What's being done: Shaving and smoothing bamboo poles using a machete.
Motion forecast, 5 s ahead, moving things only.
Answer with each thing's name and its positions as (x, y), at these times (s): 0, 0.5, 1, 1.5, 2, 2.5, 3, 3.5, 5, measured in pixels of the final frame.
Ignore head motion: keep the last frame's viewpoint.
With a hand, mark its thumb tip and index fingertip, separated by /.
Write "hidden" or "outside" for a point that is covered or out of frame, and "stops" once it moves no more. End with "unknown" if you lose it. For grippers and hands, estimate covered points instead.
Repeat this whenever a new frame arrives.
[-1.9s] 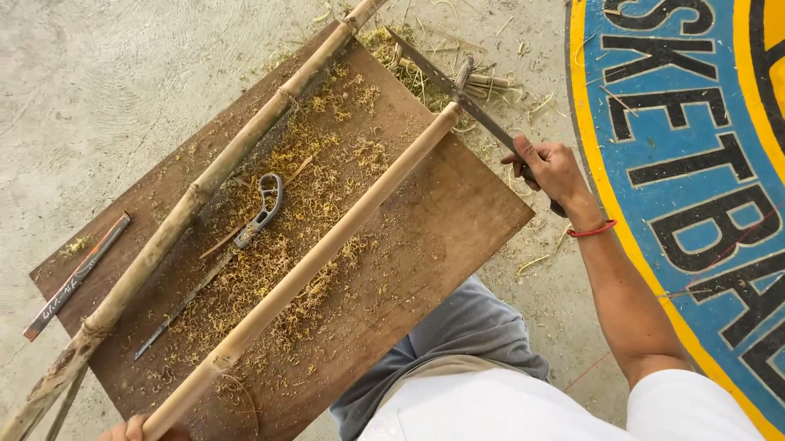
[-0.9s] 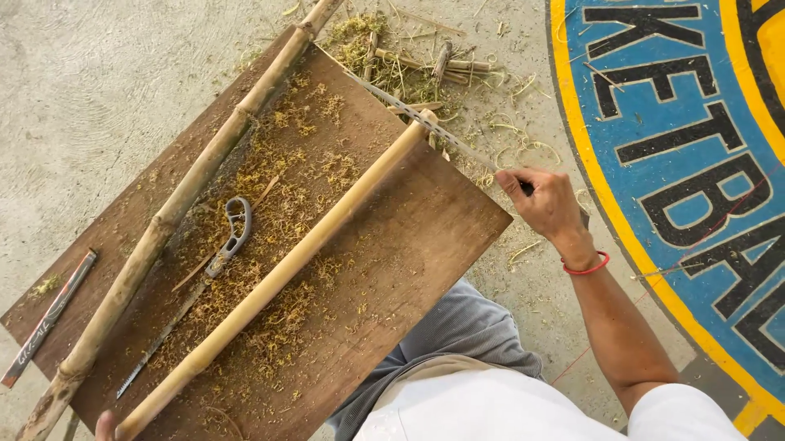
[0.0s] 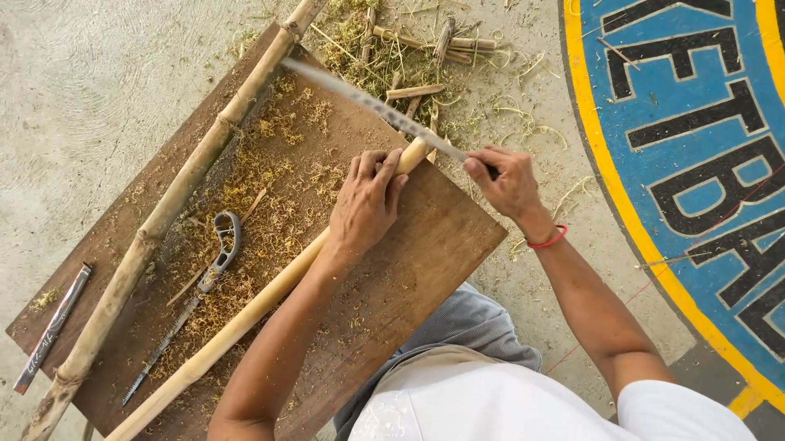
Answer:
machete with perforated blade: (411, 127) (386, 134) (382, 131) (405, 121) (404, 123) (394, 143) (406, 151) (400, 141) (406, 128)
shaved pale bamboo pole: (254, 311) (254, 313) (254, 314) (255, 315) (257, 317) (261, 320) (269, 316) (262, 318) (256, 317)
left hand: (405, 175)/(398, 148) (404, 179)/(399, 149) (406, 181)/(402, 150) (407, 185)/(403, 154) (411, 189)/(404, 155) (412, 191)/(405, 159) (409, 192)/(406, 155) (411, 190)/(404, 156) (407, 186)/(404, 156)
right hand: (468, 165)/(465, 160) (444, 162)/(446, 142) (444, 161)/(443, 144) (463, 160)/(460, 165) (467, 166)/(461, 169) (453, 171)/(456, 160) (459, 172)/(468, 158) (453, 170)/(463, 157) (471, 160)/(474, 161)

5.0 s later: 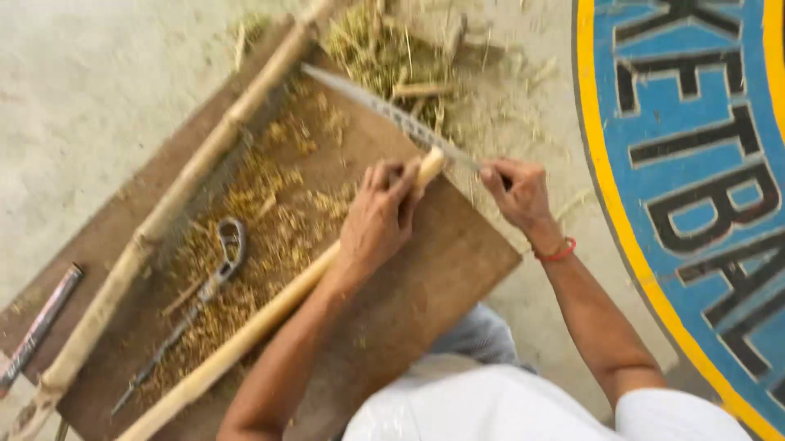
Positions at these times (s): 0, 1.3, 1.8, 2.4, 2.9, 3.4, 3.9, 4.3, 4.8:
machete with perforated blade: (417, 131) (463, 120) (455, 96) (491, 105) (448, 151) (492, 111) (546, 78) (502, 81) (455, 135)
shaved pale bamboo pole: (258, 326) (261, 331) (211, 328) (223, 324) (286, 357) (268, 351) (224, 351) (217, 323) (202, 284)
left hand: (417, 193)/(416, 162) (447, 186)/(446, 152) (432, 206)/(412, 154) (193, 373)/(171, 354) outside/(206, 435) outside/(182, 433) (203, 391)/(193, 368) (217, 345)/(204, 316) (229, 308)/(209, 296)
right hand: (483, 169)/(483, 169) (523, 156)/(527, 154) (503, 137)/(514, 111) (507, 126)/(521, 102) (479, 170)/(494, 144) (509, 135)/(524, 125) (547, 101)/(559, 102) (531, 113)/(544, 104) (484, 158)/(495, 138)

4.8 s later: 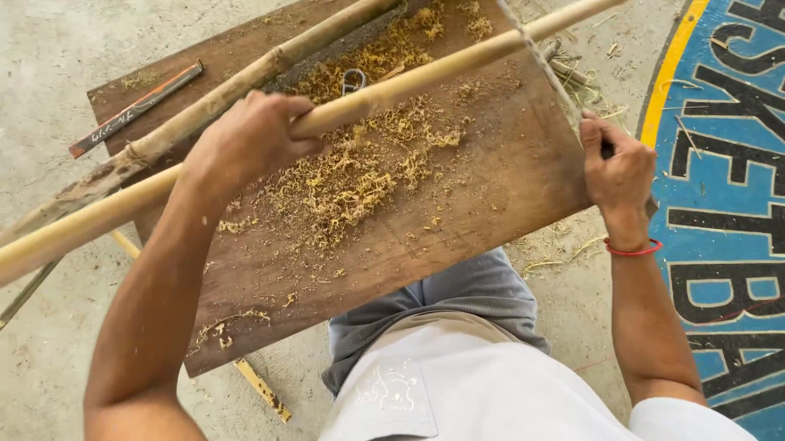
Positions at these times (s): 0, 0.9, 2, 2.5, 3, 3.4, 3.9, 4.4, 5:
machete with perforated blade: (564, 98) (505, 128) (491, 66) (516, 65) (536, 57) (515, 84) (459, 113) (434, 138) (476, 92)
shaved pale bamboo pole: (313, 123) (306, 162) (393, 129) (390, 140) (339, 156) (306, 182) (300, 197) (292, 206) (280, 175)
left hand: (326, 152)/(307, 141) (362, 165)/(352, 159) (398, 160)/(392, 153) (286, 171)/(316, 164) (207, 194)/(235, 196) (225, 211)/(210, 204) (238, 232)/(229, 226) (252, 235)/(233, 229) (177, 205)/(187, 199)
right hand: (586, 119)/(592, 115) (530, 155)/(548, 133) (507, 75)/(451, 96) (529, 65)/(471, 91) (556, 63)/(522, 82) (538, 104)/(504, 120) (472, 156)/(487, 130) (466, 169)/(475, 148) (511, 114)/(479, 133)

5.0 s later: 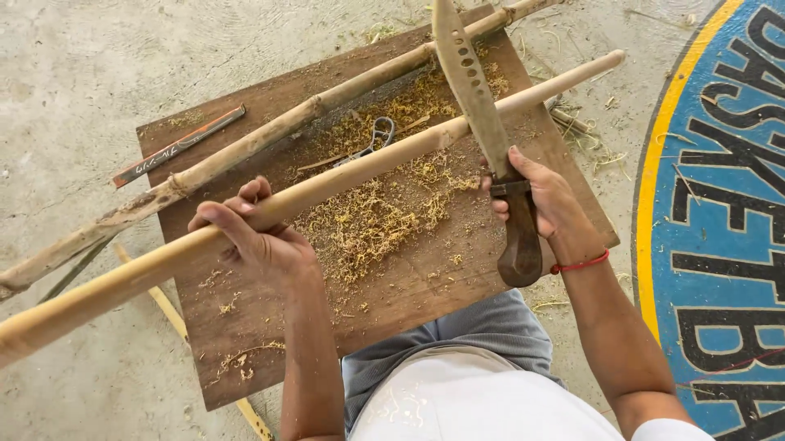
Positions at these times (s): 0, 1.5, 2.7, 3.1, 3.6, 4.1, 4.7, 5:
machete with perforated blade: (486, 125) (455, 123) (424, 126) (424, 119) (409, 134) (401, 138) (484, 104) (470, 105)
shaved pale bamboo pole: (307, 194) (287, 173) (289, 198) (282, 202) (285, 206) (278, 210) (277, 200) (276, 201)
left hand: (212, 218)/(220, 213) (194, 216)/(179, 189) (218, 236)/(204, 224) (223, 239)/(205, 228) (219, 244)/(202, 231) (217, 245)/(193, 232) (198, 247)/(189, 233) (198, 250)/(196, 234)
right hand: (518, 146)/(488, 161) (483, 162)/(456, 184) (462, 171)/(459, 150) (459, 170)/(453, 159) (460, 173)/(457, 153) (458, 173)/(456, 157) (511, 127)/(483, 143) (499, 133)/(472, 151)

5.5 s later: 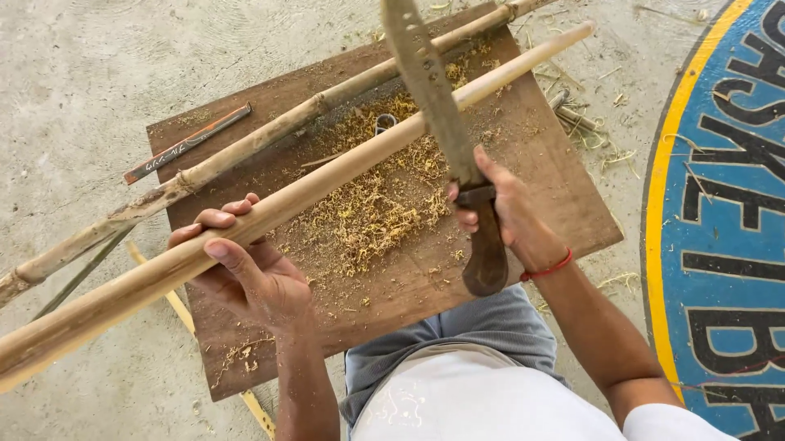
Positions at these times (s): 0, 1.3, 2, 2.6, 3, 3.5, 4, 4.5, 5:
machete with perforated blade: (449, 129) (415, 135) (414, 137) (415, 137) (431, 138) (467, 125) (422, 124) (423, 128) (538, 105)
shaved pale bamboo pole: (282, 205) (288, 214) (288, 220) (285, 225) (296, 230) (287, 222) (279, 216) (286, 210) (289, 205)
left hand: (216, 249)/(202, 232) (222, 257)/(207, 246) (230, 269)/(207, 258) (223, 267)/(194, 272) (232, 273)/(204, 277) (205, 274)/(195, 273) (189, 263)/(184, 254) (184, 268)/(172, 258) (136, 280)/(125, 268)
right hand: (488, 145)/(461, 166) (449, 180)/(459, 177) (462, 171)/(465, 163) (462, 182)/(464, 177) (469, 174)/(472, 170) (478, 157)/(483, 153) (444, 173)/(456, 149) (456, 170)/(466, 149) (545, 124)/(554, 141)

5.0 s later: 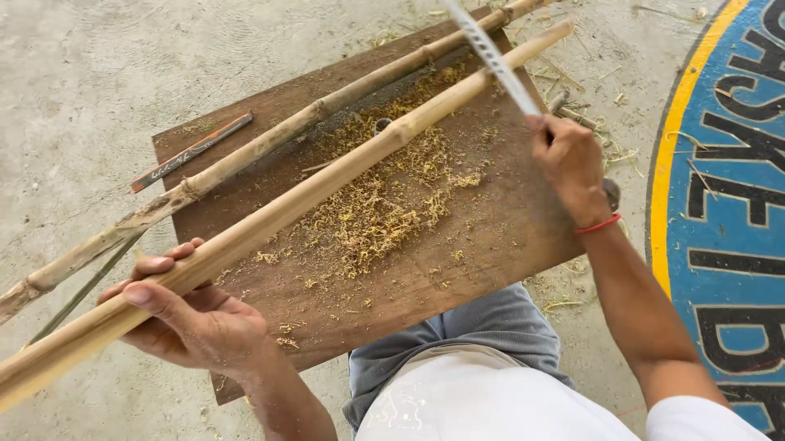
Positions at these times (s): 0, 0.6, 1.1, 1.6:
machete with perforated blade: (521, 98) (417, 165) (535, 81) (486, 73)
shaved pale bamboo pole: (276, 216) (272, 229) stops
left hand: (127, 302)/(116, 291) (119, 319)/(109, 310) (114, 329)/(85, 330) (107, 331)/(77, 340)
right hand: (530, 116)/(540, 132) (459, 196)/(467, 177) (538, 107)/(523, 108) (497, 105)/(489, 118)

